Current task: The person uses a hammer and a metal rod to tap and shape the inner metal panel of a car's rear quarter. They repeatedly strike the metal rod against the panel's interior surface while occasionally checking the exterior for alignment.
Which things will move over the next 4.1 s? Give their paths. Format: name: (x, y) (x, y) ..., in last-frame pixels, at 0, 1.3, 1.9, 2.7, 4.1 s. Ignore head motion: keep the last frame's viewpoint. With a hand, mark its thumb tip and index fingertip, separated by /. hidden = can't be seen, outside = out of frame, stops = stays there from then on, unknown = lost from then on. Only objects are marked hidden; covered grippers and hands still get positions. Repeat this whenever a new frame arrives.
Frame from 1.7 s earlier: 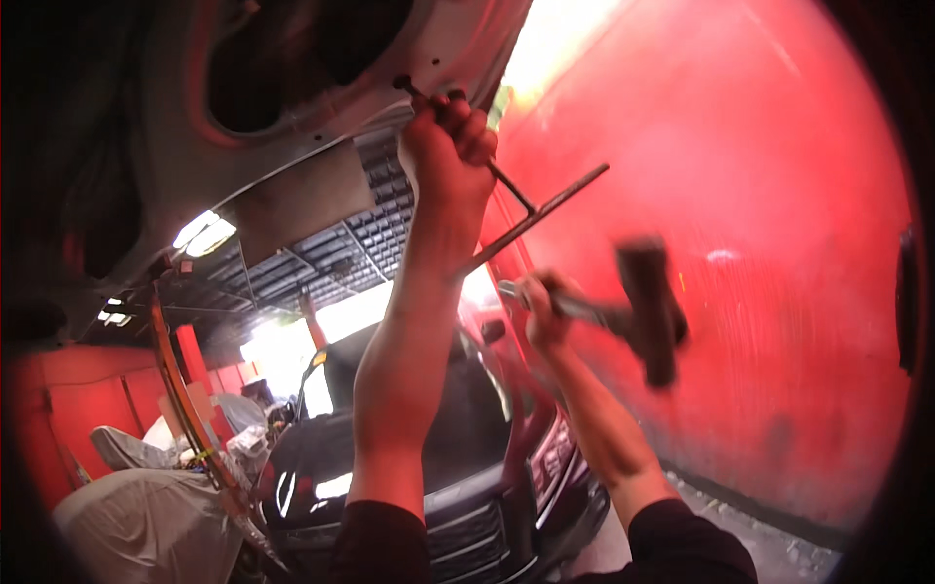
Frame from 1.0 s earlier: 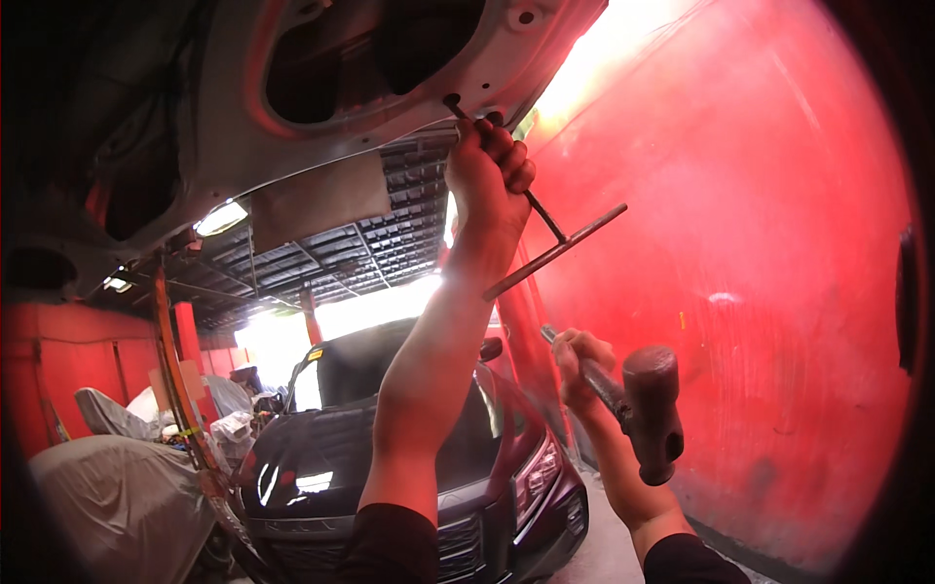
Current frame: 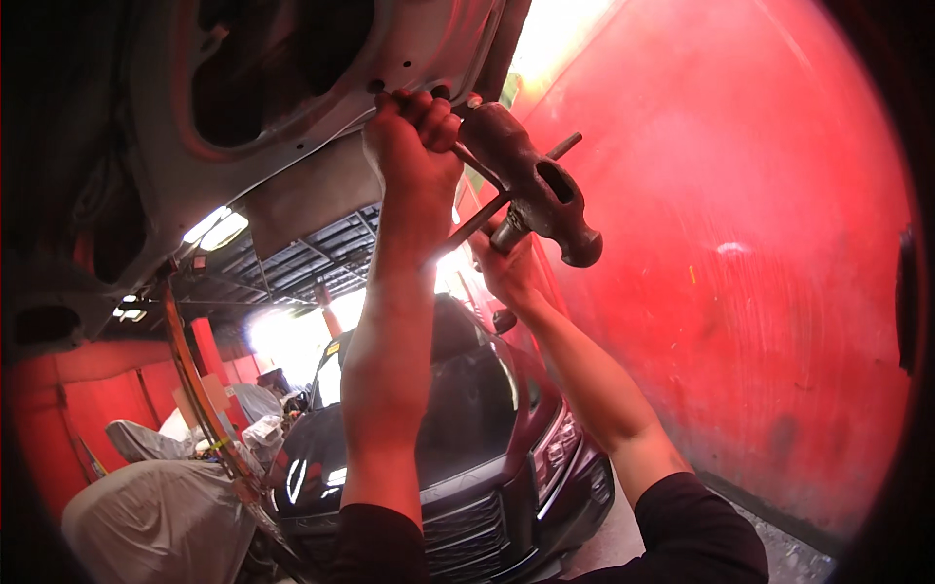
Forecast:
T-handle metal rod: (467, 161) (513, 217) (431, 258) (400, 182) (429, 159)
ball-peen hammer: (526, 204) (660, 387) (678, 469) (636, 523) (662, 490)
left hand: (383, 91)/(401, 96) (437, 135)/(464, 152) (384, 156)/(414, 170) (347, 96)/(359, 108) (352, 85)/(365, 96)
right hand: (474, 238)/(479, 250) (603, 323)/(603, 345) (581, 389)/(590, 401) (529, 401)/(547, 417) (507, 337)/(511, 354)

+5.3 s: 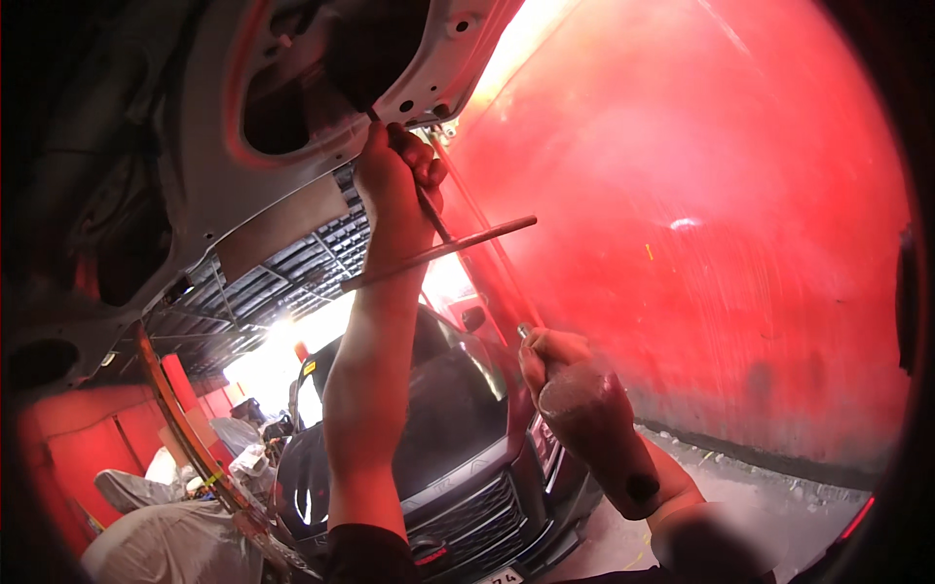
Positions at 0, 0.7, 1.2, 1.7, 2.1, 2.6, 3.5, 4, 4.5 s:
T-handle metal rod: (428, 207) (436, 185) (451, 175) (447, 203) (434, 180) (427, 175) (433, 188) (438, 176) (464, 141)
ball-peen hammer: (587, 423) (590, 420) (599, 376) (606, 376) (626, 389) (629, 396) (598, 368) (684, 385) (683, 434)
left hand: (379, 122)/(397, 134) (378, 105)/(404, 119) (389, 99)/(409, 115) (389, 121)/(411, 131) (386, 112)/(398, 120) (379, 108)/(391, 116) (378, 118)/(394, 126) (396, 106)/(406, 114) (411, 93)/(414, 95)
right hand: (528, 357)/(529, 359) (513, 337)/(520, 348) (495, 273)/(502, 284) (510, 338)/(521, 344) (533, 352)/(542, 359) (529, 313)/(542, 329) (511, 300)/(515, 312) (567, 312)/(581, 330) (567, 327)/(582, 349)

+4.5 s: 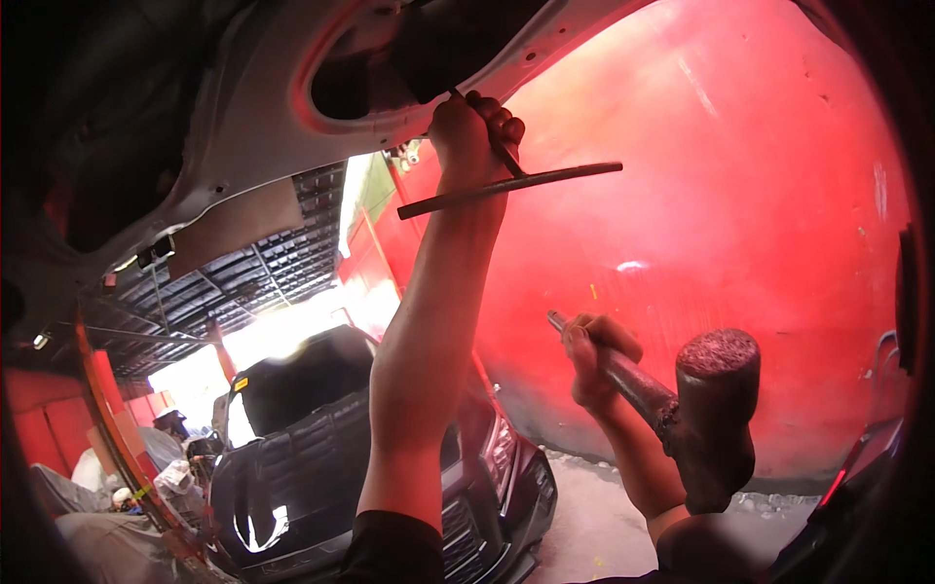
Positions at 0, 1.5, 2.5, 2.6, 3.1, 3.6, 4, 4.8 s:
T-handle metal rod: (504, 155) (523, 160) (520, 136) (520, 137) (527, 133) (514, 160) (505, 170) (501, 171)
ball-peen hammer: (682, 416) (738, 413) (744, 410) (737, 414) (717, 467) (767, 377) (733, 422) (681, 468)
left hand: (464, 100)/(471, 102) (476, 103)/(475, 113) (452, 72)/(470, 82) (469, 90)/(475, 90) (471, 86)/(475, 90) (477, 102)/(480, 111) (460, 108)/(469, 113) (456, 102)/(466, 116)
right hand: (575, 332)/(587, 352) (623, 332)/(631, 359) (639, 319)/(658, 350) (624, 314)/(642, 347) (591, 260)/(598, 283) (639, 269)/(649, 297) (621, 311)/(640, 347) (608, 367)/(615, 389)

